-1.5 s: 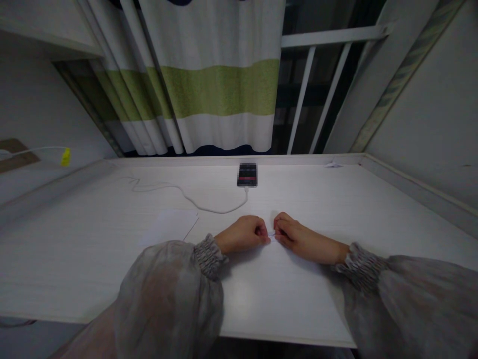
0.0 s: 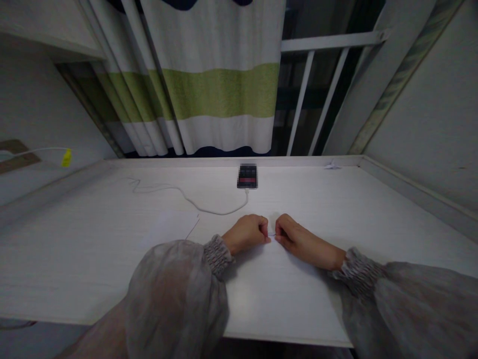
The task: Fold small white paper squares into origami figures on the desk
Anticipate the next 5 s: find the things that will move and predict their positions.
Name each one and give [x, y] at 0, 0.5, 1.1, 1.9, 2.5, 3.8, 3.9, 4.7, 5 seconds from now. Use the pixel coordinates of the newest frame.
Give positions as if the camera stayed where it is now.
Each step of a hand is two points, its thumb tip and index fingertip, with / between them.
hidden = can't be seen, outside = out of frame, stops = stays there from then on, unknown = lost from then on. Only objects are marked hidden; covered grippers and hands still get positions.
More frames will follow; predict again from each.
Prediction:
small folded white paper figure: [272, 235] [271, 234] [273, 234] [274, 234] [273, 233] [266, 210] [265, 209] [266, 204] [266, 204]
left hand: [269, 242]/[264, 239] [268, 240]/[263, 240] [267, 241]/[265, 240] [268, 241]/[266, 239] [268, 240]/[269, 236] [269, 205]/[265, 206] [267, 205]/[263, 205] [269, 211]/[268, 212] [270, 212]/[269, 213]
right hand: [278, 235]/[278, 238] [284, 250]/[269, 248] [292, 248]/[283, 250] [291, 235]/[277, 229] [277, 241]/[269, 239] [272, 206]/[272, 208] [267, 208]/[269, 210] [273, 207]/[269, 207] [273, 208]/[272, 209]

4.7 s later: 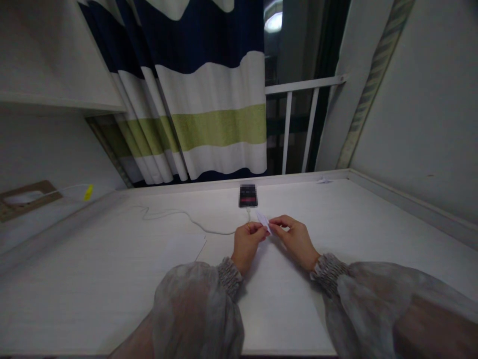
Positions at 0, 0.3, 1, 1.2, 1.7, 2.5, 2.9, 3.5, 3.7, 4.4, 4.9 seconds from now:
small folded white paper figure: [265, 222] [265, 222] [267, 224] [267, 224] [266, 225] [269, 225] [269, 226] [269, 222] [269, 222] [271, 232] [269, 229]
right hand: [272, 224]/[268, 225] [271, 225]/[271, 227] [271, 228]/[272, 229] [271, 228]/[272, 231] [270, 230]/[268, 228] [272, 229]/[271, 232] [271, 228]/[271, 230] [270, 226]/[271, 227] [270, 228]/[272, 232] [271, 236]/[275, 237] [271, 232]/[272, 234]

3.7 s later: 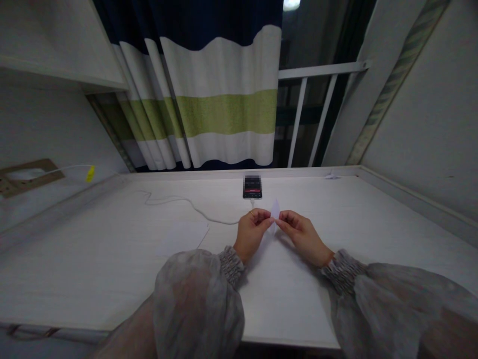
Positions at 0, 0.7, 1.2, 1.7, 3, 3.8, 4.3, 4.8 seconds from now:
small folded white paper figure: [275, 214] [276, 224] [273, 222] [274, 224] [274, 223] [271, 225] stops
left hand: [275, 219]/[270, 217] [279, 227]/[275, 221] [272, 222]/[270, 220] [273, 221]/[271, 221] [280, 225]/[264, 217] [278, 222]/[269, 224] [279, 222]/[271, 230] [278, 224]/[272, 228]
right hand: [275, 220]/[277, 224] [277, 228]/[280, 229] [276, 224]/[276, 226] [272, 223]/[275, 225] [274, 227]/[276, 225] [271, 225]/[274, 233] [272, 227]/[278, 237] unknown

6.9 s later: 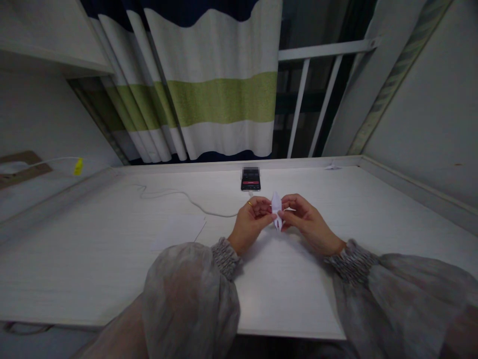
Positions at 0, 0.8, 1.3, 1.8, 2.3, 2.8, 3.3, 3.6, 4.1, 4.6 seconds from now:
left hand: [278, 217]/[270, 205] [278, 218]/[274, 208] [279, 219]/[277, 213] [275, 217]/[278, 216] [278, 218]/[267, 209] [281, 220]/[267, 207] [281, 222]/[267, 210] [281, 220]/[267, 210] [281, 218]/[272, 210] [277, 214]/[276, 209]
right hand: [280, 213]/[281, 205] [279, 215]/[280, 211] [281, 215]/[283, 214] [281, 214]/[283, 213] [276, 217]/[279, 214] [276, 217]/[282, 217] [277, 219]/[287, 221] [278, 219]/[284, 221] [278, 215]/[283, 218] [281, 213]/[277, 212]

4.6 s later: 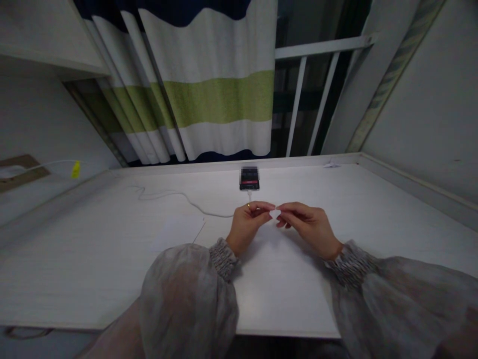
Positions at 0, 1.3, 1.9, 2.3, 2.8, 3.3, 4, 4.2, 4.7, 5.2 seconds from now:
small folded white paper figure: [275, 213] [274, 203] [276, 203] [276, 204] [273, 207] [273, 210] [273, 205] [272, 206] [275, 208] [275, 210]
left hand: [275, 214]/[274, 208] [276, 214]/[272, 212] [278, 214]/[268, 208] [277, 214]/[264, 203] [278, 213]/[264, 199] [280, 216]/[266, 203] [276, 210]/[268, 207] [275, 209]/[271, 208] [275, 207]/[279, 207] [278, 209]/[275, 203]
right hand: [279, 213]/[275, 212] [280, 213]/[280, 212] [277, 211]/[282, 211] [278, 213]/[288, 203] [276, 217]/[287, 204] [274, 222]/[282, 206] [277, 212]/[277, 216] [275, 218]/[276, 219] [275, 220]/[277, 208] [278, 221]/[276, 212]

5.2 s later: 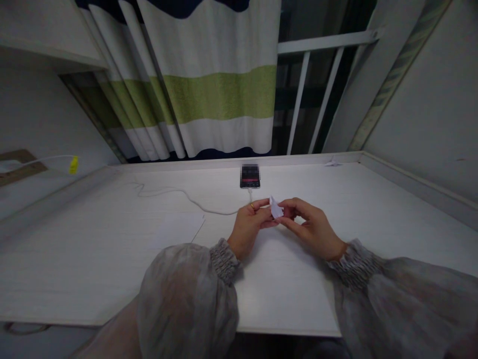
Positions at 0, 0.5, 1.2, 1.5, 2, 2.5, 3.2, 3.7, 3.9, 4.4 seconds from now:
small folded white paper figure: [276, 208] [278, 220] [277, 208] [280, 209] [278, 209] [278, 209] [279, 208] [281, 216] stops
left hand: [279, 208]/[276, 201] [282, 213]/[269, 204] [283, 213]/[264, 205] [281, 216]/[274, 212] [283, 221]/[274, 219] [281, 218]/[274, 219] [282, 213]/[265, 208] [286, 219]/[265, 214] [288, 223]/[267, 216] [291, 225]/[266, 214]
right hand: [278, 219]/[277, 211] [286, 224]/[278, 226] [282, 215]/[281, 220] [282, 214]/[287, 222] [280, 214]/[285, 223] [280, 214]/[285, 218] [278, 213]/[281, 217] [280, 214]/[280, 217] [279, 214]/[286, 221] [278, 214]/[287, 221]

